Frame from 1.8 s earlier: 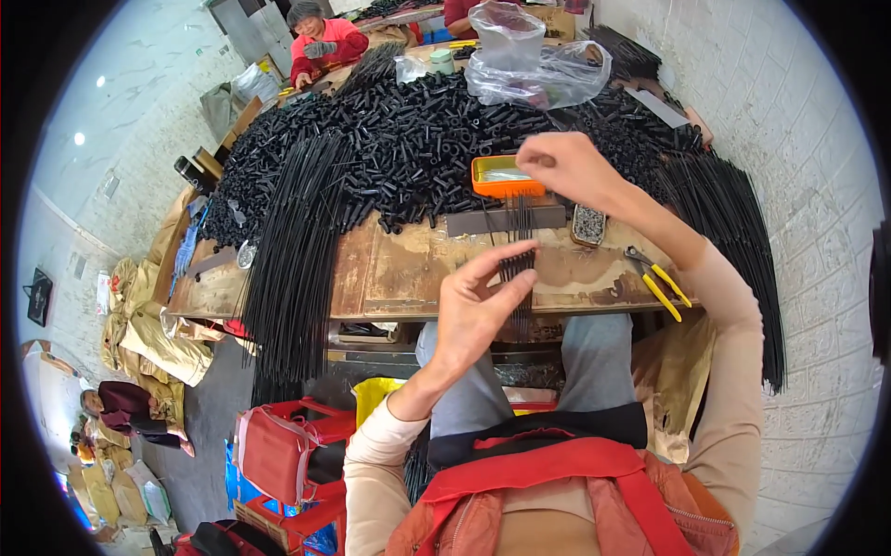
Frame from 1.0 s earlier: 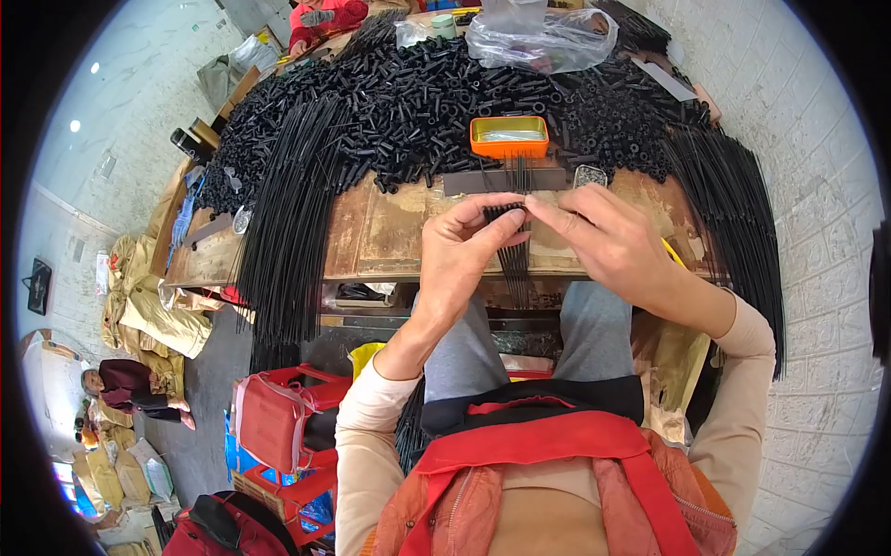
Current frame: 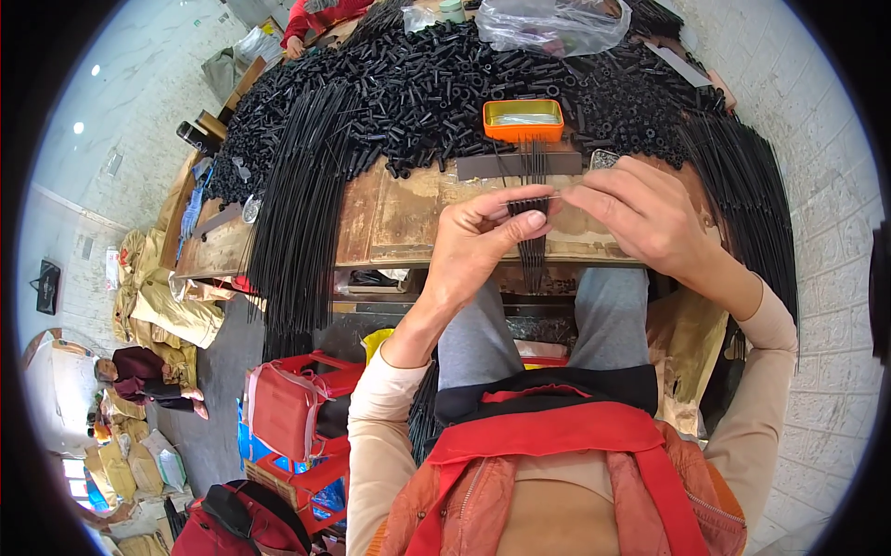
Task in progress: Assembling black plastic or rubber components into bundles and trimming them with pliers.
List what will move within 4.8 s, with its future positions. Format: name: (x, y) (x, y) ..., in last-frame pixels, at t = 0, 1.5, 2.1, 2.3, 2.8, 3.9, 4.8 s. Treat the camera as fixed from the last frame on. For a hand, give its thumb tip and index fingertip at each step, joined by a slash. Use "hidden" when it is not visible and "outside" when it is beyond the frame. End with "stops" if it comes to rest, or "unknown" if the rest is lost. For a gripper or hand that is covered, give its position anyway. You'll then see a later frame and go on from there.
long metal needle: (547, 197) (523, 316) (516, 314) (518, 312) (521, 310) (536, 291) (537, 299)
left hand: (540, 217)/(547, 188) (523, 254)/(562, 225) (521, 251)/(562, 224) (522, 251)/(562, 224) (543, 266)/(563, 224) (533, 262)/(567, 222) (541, 267)/(561, 223)
right hand: (601, 212)/(577, 188) (565, 151)/(549, 136) (565, 158)/(549, 142) (563, 153)/(550, 142) (554, 149)/(550, 143) (574, 143)/(564, 137) (570, 142)/(564, 138)

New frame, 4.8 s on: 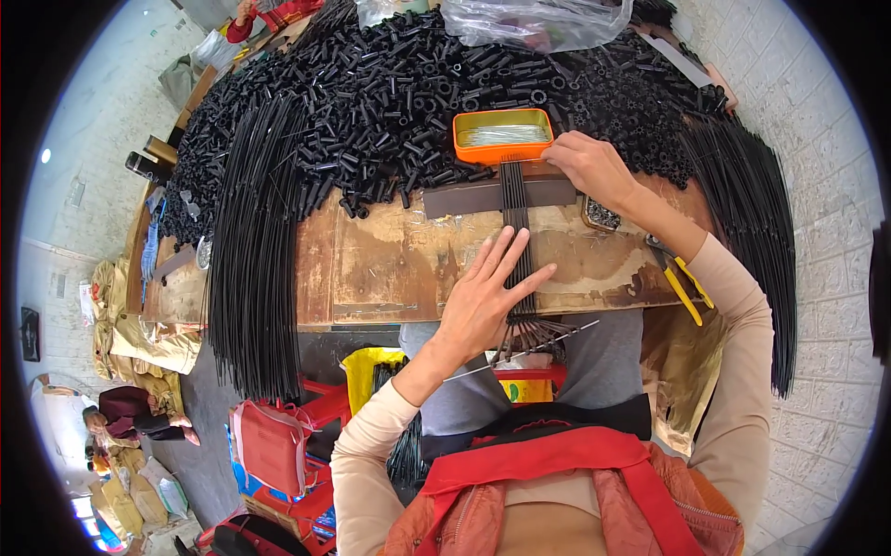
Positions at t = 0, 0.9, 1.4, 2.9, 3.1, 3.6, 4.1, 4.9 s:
bundle of black umbrella ribs: (519, 264) (519, 262) (519, 261) hidden hidden hidden hidden (514, 316)
long metal needle: (523, 352) (520, 348) (517, 354) hidden hidden hidden hidden (499, 442)
thin silver wire: hidden hidden (507, 139) (525, 175) (525, 175) (521, 174) (519, 175) hidden
right hand: (559, 161)/(551, 155) (558, 161)/(549, 154) (530, 149)/(521, 143) (560, 180)/(537, 167) (560, 180)/(536, 166) (558, 177)/(536, 167) (547, 175)/(533, 165) (568, 215)/(550, 180)

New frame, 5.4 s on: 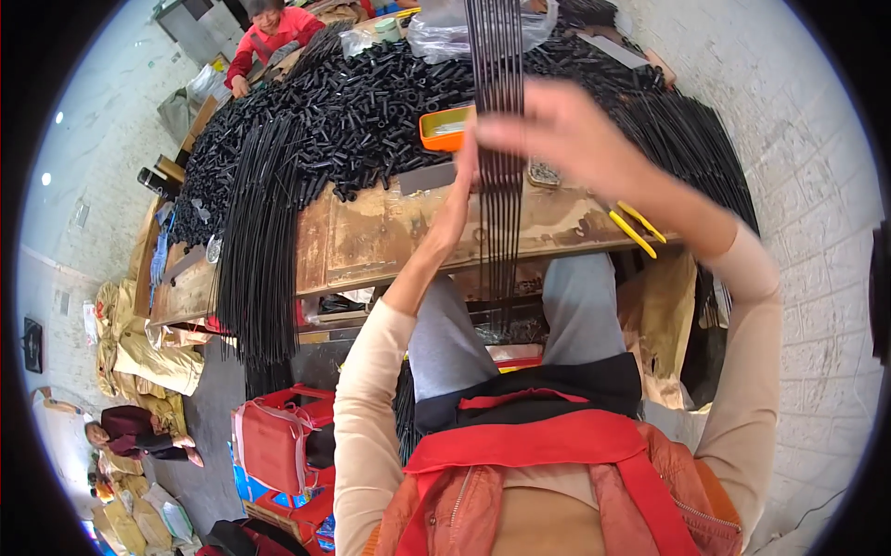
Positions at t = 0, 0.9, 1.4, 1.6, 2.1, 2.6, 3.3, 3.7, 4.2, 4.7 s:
bundle of black umbrella ribs: (498, 167) (556, 256) (513, 274) (521, 270) (485, 294) (503, 275) (508, 279) (512, 307) (513, 348) (514, 352)
long metal needle: (496, 369) (557, 333) hidden hidden hidden hidden hidden hidden hidden hidden
thin silver wire: hidden hidden hidden hidden hidden hidden hidden (521, 246) (516, 295) (509, 291)
left hand: (473, 169)/(494, 176) (532, 250)/(530, 202) (527, 366)/(529, 354) (517, 366)/(522, 351) (502, 282)/(507, 270) (515, 278)/(510, 250) (517, 294)/(521, 258) (468, 265)/(518, 264) (512, 307)/(515, 287) (510, 303)/(511, 285)
right hand: (484, 137)/(476, 150) (555, 85)/(546, 144) (511, 298)/(509, 324) (518, 297)/(515, 322) (493, 326)/(492, 335) (640, 196)/(640, 194) (614, 176)/(615, 175) (527, 234)/(522, 237) (554, 296)/(548, 286) (546, 203)/(542, 198)

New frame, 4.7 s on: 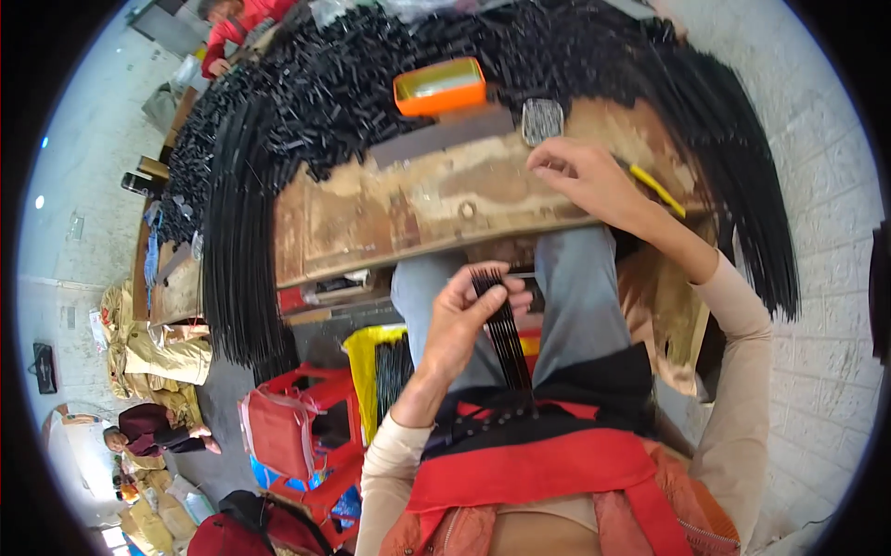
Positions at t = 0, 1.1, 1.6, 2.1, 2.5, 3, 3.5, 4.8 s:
bundle of black umbrella ribs: (508, 345) (505, 340) (507, 345) (508, 351) (509, 353) (512, 366) (513, 376) hidden
right hand: (539, 171)/(533, 164) (505, 210)/(486, 199) (568, 289)/(525, 271) (558, 282)/(522, 267) (558, 283)/(524, 266) (557, 285)/(529, 269) (554, 293)/(527, 278) (571, 286)/(557, 271)

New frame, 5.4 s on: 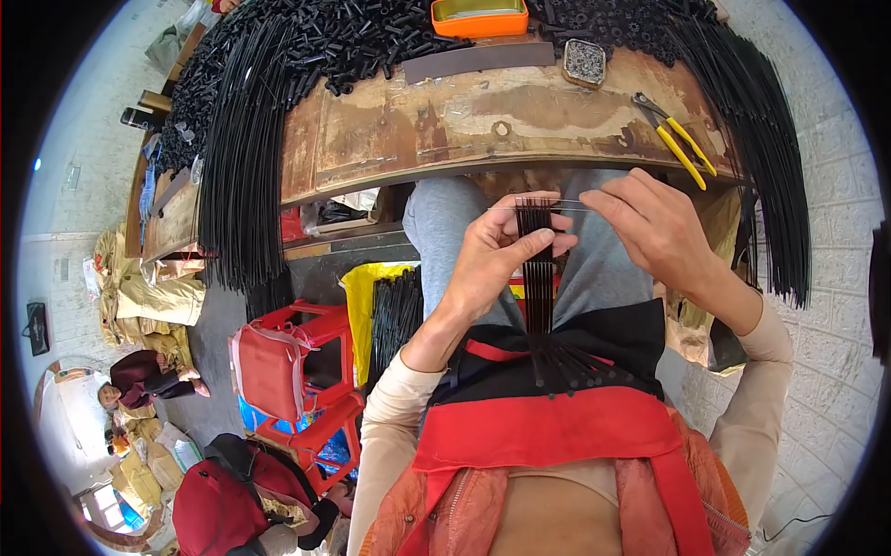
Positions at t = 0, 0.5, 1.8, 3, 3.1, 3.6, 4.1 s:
bundle of black umbrella ribs: hidden (541, 294) (548, 266) (554, 274) (544, 278) (544, 332) (547, 338)
thin silver wire: hidden (545, 203) (552, 191) (547, 181) (544, 185) (528, 210) (534, 211)
thin silver wire: (554, 200) (542, 196) (549, 183) (546, 174) (543, 178) (525, 202) (528, 202)
black plastic umbrella runner: hidden hidden (349, 63) (421, 138) (427, 188) (438, 210) (432, 225)
black plastic notch cap: hidden hidden hidden (438, 121) (455, 159) (478, 187) (477, 201)
right hand: (616, 220)/(595, 197) (611, 172)/(600, 152) (543, 247)/(538, 239) (544, 238)/(538, 231) (538, 250)/(531, 243) (524, 271)/(521, 266) (525, 272)/(524, 268)

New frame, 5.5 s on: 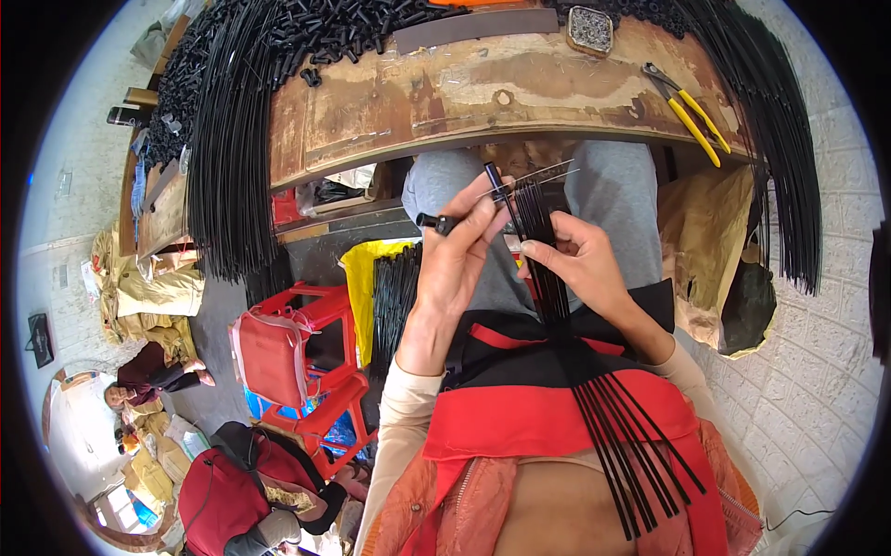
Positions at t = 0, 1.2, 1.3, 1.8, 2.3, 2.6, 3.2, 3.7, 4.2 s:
black plastic umbrella runner: (437, 222) (455, 216) (458, 217) (454, 227) (454, 225) (455, 229) (458, 235) (460, 233) (496, 173)
left hand: (488, 199)/(495, 177) (487, 211)/(502, 192) (487, 211)/(503, 192) (488, 215)/(502, 194) (484, 214)/(504, 197) (485, 214)/(504, 196) (483, 217)/(513, 202) (489, 216)/(509, 191) (505, 173)/(533, 159)
right hand: (528, 250)/(523, 241) (530, 241)/(522, 240) (531, 242)/(523, 241) (526, 243)/(522, 238) (524, 242)/(523, 238) (527, 244)/(525, 243) (526, 247)/(522, 243) (528, 245)/(509, 228) (530, 242)/(511, 222)

